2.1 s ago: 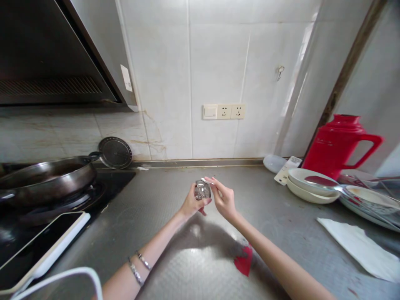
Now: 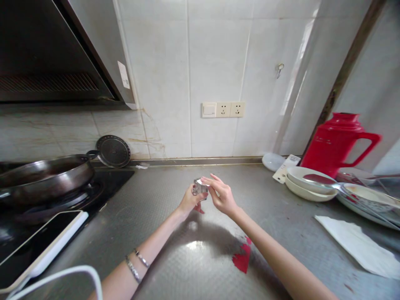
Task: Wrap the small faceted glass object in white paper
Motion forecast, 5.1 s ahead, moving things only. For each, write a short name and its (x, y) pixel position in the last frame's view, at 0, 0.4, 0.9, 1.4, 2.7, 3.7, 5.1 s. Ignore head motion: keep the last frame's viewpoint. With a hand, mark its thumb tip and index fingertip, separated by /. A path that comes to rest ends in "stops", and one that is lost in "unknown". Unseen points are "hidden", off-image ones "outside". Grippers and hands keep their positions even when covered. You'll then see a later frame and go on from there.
left hand: (208, 193)/(202, 187) (211, 194)/(202, 188) (211, 196)/(204, 189) (203, 188)/(201, 184) (208, 203)/(197, 175) (212, 202)/(203, 182) (210, 207)/(202, 184)
right hand: (209, 188)/(199, 183) (211, 188)/(200, 184) (212, 185)/(202, 182) (209, 187)/(201, 181) (199, 190)/(199, 179) (209, 183)/(200, 178) (210, 186)/(201, 182)

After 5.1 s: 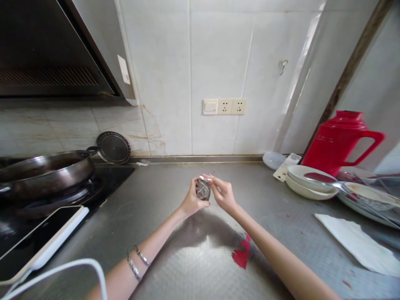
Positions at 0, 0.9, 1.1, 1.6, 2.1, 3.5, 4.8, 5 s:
left hand: (210, 204)/(202, 181) (208, 202)/(201, 182) (210, 205)/(203, 182) (211, 203)/(204, 183) (209, 200)/(203, 183) (212, 195)/(204, 183) (210, 203)/(194, 170) (209, 206)/(197, 172)
right hand: (210, 183)/(201, 179) (207, 186)/(198, 183) (208, 180)/(202, 179) (207, 185)/(199, 181) (206, 191)/(196, 186) (212, 182)/(203, 178) (202, 186)/(200, 176) (203, 184)/(200, 181)

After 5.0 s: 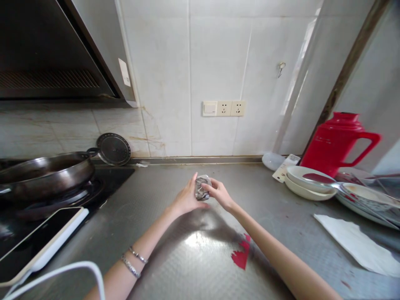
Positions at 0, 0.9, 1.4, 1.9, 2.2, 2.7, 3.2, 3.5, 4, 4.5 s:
small faceted glass object: (202, 189) (202, 191) (202, 189) (201, 190) (203, 193) (203, 192) (202, 190) (200, 193) (199, 188) (196, 182)
small piece of white paper: (204, 178) (201, 182) (204, 177) (206, 178) (200, 183) (203, 179) (202, 181) (195, 187) (202, 179) (204, 180)
left hand: (208, 207)/(197, 173) (209, 204)/(204, 182) (207, 201)/(201, 179) (208, 204)/(202, 180) (208, 205)/(206, 183) (207, 205)/(204, 182) (208, 202)/(203, 181) (208, 203)/(204, 182) (211, 200)/(202, 183) (207, 194)/(199, 180)
right hand: (202, 185)/(199, 182) (207, 190)/(198, 184) (209, 184)/(201, 179) (208, 180)/(203, 183) (207, 188)/(198, 183) (209, 182)/(201, 181) (211, 188)/(200, 183) (206, 192)/(195, 188) (209, 186)/(201, 180) (209, 186)/(201, 180)

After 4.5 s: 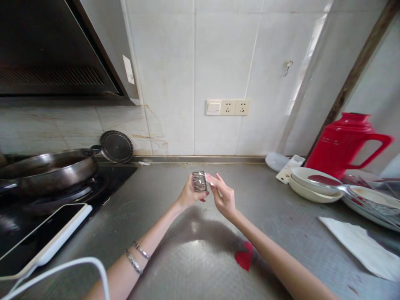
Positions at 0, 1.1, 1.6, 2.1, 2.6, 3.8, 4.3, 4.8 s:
small faceted glass object: (199, 182) (202, 188) (202, 190) (201, 186) (202, 184) (205, 186) (203, 185) (202, 186)
small piece of white paper: (208, 179) (201, 184) (200, 190) (201, 185) (202, 185) (211, 176) stops
left hand: (211, 194)/(202, 180) (212, 199)/(206, 185) (212, 202)/(209, 189) (213, 196)/(208, 188) (213, 194)/(207, 186) (214, 206)/(201, 171) (212, 199)/(203, 177) (211, 197)/(202, 177)
right hand: (213, 186)/(205, 179) (211, 192)/(200, 185) (210, 195)/(199, 190) (211, 192)/(201, 186) (212, 192)/(202, 186) (208, 179)/(205, 179) (214, 174)/(212, 183) (213, 183)/(205, 178)

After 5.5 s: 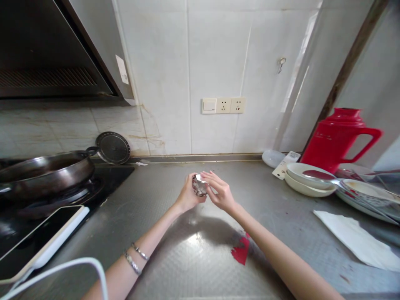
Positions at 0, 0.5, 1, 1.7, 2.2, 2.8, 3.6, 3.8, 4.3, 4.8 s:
small piece of white paper: (200, 178) (200, 179) (196, 185) (199, 180) (201, 178) (201, 178) (197, 180) (202, 175) (202, 178) (206, 172)
right hand: (207, 185)/(198, 180) (207, 184)/(199, 183) (204, 191)/(195, 188) (208, 187)/(198, 182) (208, 184)/(200, 180) (208, 186)/(199, 180) (206, 188)/(196, 182) (210, 184)/(201, 178) (209, 186)/(200, 180) (210, 175)/(202, 172)

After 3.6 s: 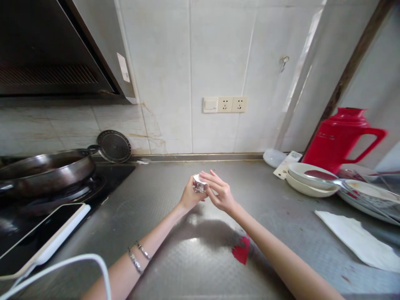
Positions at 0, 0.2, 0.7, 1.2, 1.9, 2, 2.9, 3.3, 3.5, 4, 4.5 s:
small piece of white paper: (199, 179) (204, 174) (203, 177) (208, 171) (204, 172) (203, 173) (203, 176) (199, 179) (205, 175) (195, 184) (199, 180)
right hand: (208, 187)/(198, 181) (211, 183)/(202, 177) (211, 185)/(202, 179) (211, 174)/(204, 171) (205, 175)/(200, 176) (206, 174)/(200, 176) (209, 182)/(201, 178) (206, 186)/(198, 182) (210, 179)/(203, 176) (204, 192)/(195, 186) (206, 189)/(198, 184)

